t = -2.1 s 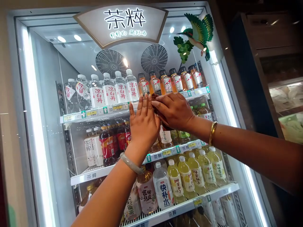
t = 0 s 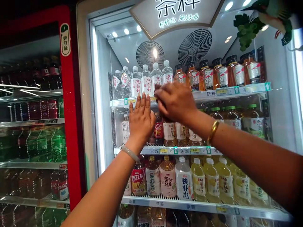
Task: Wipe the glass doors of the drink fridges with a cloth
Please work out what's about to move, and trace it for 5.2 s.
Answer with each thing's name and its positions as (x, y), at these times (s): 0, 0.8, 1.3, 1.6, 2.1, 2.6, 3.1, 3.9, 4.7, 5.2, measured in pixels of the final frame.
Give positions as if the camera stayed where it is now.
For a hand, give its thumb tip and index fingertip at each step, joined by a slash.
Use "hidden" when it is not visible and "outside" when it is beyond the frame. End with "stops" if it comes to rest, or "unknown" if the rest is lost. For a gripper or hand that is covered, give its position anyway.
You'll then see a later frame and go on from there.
brown cloth: (161, 103) (161, 94) (156, 95) (155, 109) (157, 104) (150, 105) (128, 102) (110, 87) (123, 97) (132, 96)
left hand: (151, 112)/(149, 96) (151, 113)/(150, 96) (152, 114)/(149, 97) (151, 114)/(146, 97) (150, 115)/(147, 97) (141, 116)/(135, 98) (113, 101)/(108, 84) (109, 103)/(105, 87) (109, 103)/(105, 86) (111, 102)/(107, 84)
right hand: (159, 100)/(158, 93) (158, 90)/(157, 86) (154, 90)/(154, 85) (153, 108)/(151, 102) (154, 101)/(154, 97) (148, 104)/(148, 99) (126, 99)/(127, 97) (104, 82)/(109, 79) (117, 93)/(119, 91) (126, 91)/(127, 89)

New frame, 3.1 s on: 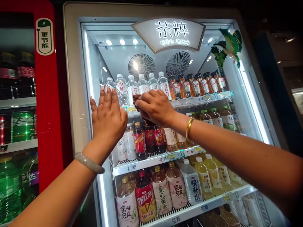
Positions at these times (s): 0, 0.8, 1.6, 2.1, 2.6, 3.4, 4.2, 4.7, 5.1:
brown cloth: (141, 108) (116, 94) (133, 104) (144, 102) (163, 83) (171, 89) (174, 76) (187, 74) (196, 68)
left hand: (123, 108)/(115, 90) (114, 112)/(109, 94) (115, 112)/(110, 93) (118, 110)/(112, 91) (152, 90)/(146, 71) (160, 86)/(156, 71) (166, 83)/(162, 68) (186, 77)/(180, 65) (188, 82)/(183, 68)
right hand: (140, 106)/(138, 104) (111, 88)/(115, 86) (128, 100)/(128, 98) (139, 97)/(137, 96) (160, 77)/(160, 77) (171, 83)/(169, 82) (174, 69)/(176, 69) (187, 69)/(186, 69) (197, 62)/(196, 62)

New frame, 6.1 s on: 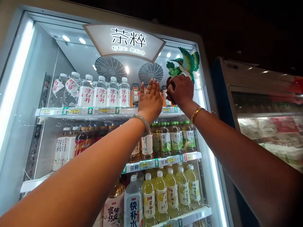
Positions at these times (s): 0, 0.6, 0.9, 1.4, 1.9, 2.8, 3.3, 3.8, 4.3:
brown cloth: (170, 88) (175, 93) (191, 94) (195, 100) (192, 106) (167, 116) (151, 116) (137, 115) (118, 127)
left hand: (161, 96)/(159, 83) (169, 98)/(168, 85) (176, 105)/(177, 92) (178, 113)/(179, 99) (174, 119)/(175, 104) (148, 123)/(148, 107) (127, 125)/(128, 108) (114, 128)/(118, 109) (94, 136)/(101, 116)
right hand: (170, 85)/(170, 83) (175, 91)/(175, 89) (188, 90)/(190, 89) (196, 96)/(196, 94) (191, 104)/(188, 101) (165, 116)/(165, 111) (148, 118)/(150, 113) (133, 117)/(136, 112) (113, 128)/(118, 121)

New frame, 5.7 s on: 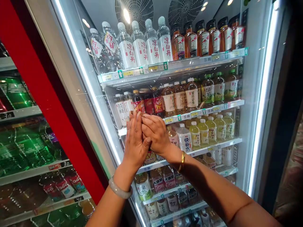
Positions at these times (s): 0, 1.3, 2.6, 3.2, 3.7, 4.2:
brown cloth: hidden (144, 148) (168, 144) (186, 142) (201, 142) (201, 133)
left hand: (152, 141)/(141, 116) (152, 150)/(148, 143) (177, 151)/(175, 142) unknown
right hand: (142, 132)/(136, 126) (171, 145)/(165, 139) (187, 143)/(182, 134) (220, 141)/(225, 140) (210, 133)/(207, 127) (212, 134)/(208, 129)

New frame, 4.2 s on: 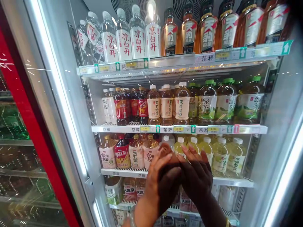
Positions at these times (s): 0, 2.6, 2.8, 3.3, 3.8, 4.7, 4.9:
brown cloth: (167, 161) (217, 166) (229, 160) (238, 164) (265, 163) (164, 152) (145, 150)
left hand: (175, 174)/(179, 171) (209, 182)/(211, 167) (208, 179)/(203, 160) (222, 189)/(205, 158) (223, 187)/(207, 157) (166, 166)/(153, 144) (145, 169)/(134, 142)
right hand: (182, 168)/(178, 158) (215, 178)/(221, 176) (214, 170)/(232, 164) (223, 176)/(231, 164) (254, 168)/(270, 157) unknown

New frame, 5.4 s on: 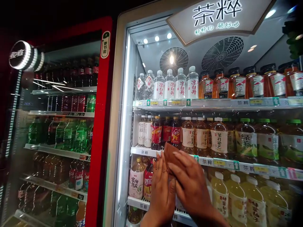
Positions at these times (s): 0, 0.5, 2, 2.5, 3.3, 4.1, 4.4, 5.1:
brown cloth: (172, 159) (173, 159) (97, 103) (95, 83) (97, 69) (81, 85) (75, 77) (69, 84)
left hand: (171, 179)/(163, 159) (161, 170)/(160, 153) (98, 111)/(98, 96) (96, 84)/(99, 73) (99, 75)/(99, 63) (82, 87)/(83, 74) (73, 79)/(74, 67) (64, 84)/(67, 73)
right hand: (181, 174)/(173, 166) (183, 175)/(172, 163) (100, 107)/(96, 103) (96, 82)/(99, 84) (91, 67)/(97, 66) (81, 85)/(83, 84) (75, 77)/(77, 73) (67, 86)/(73, 86)

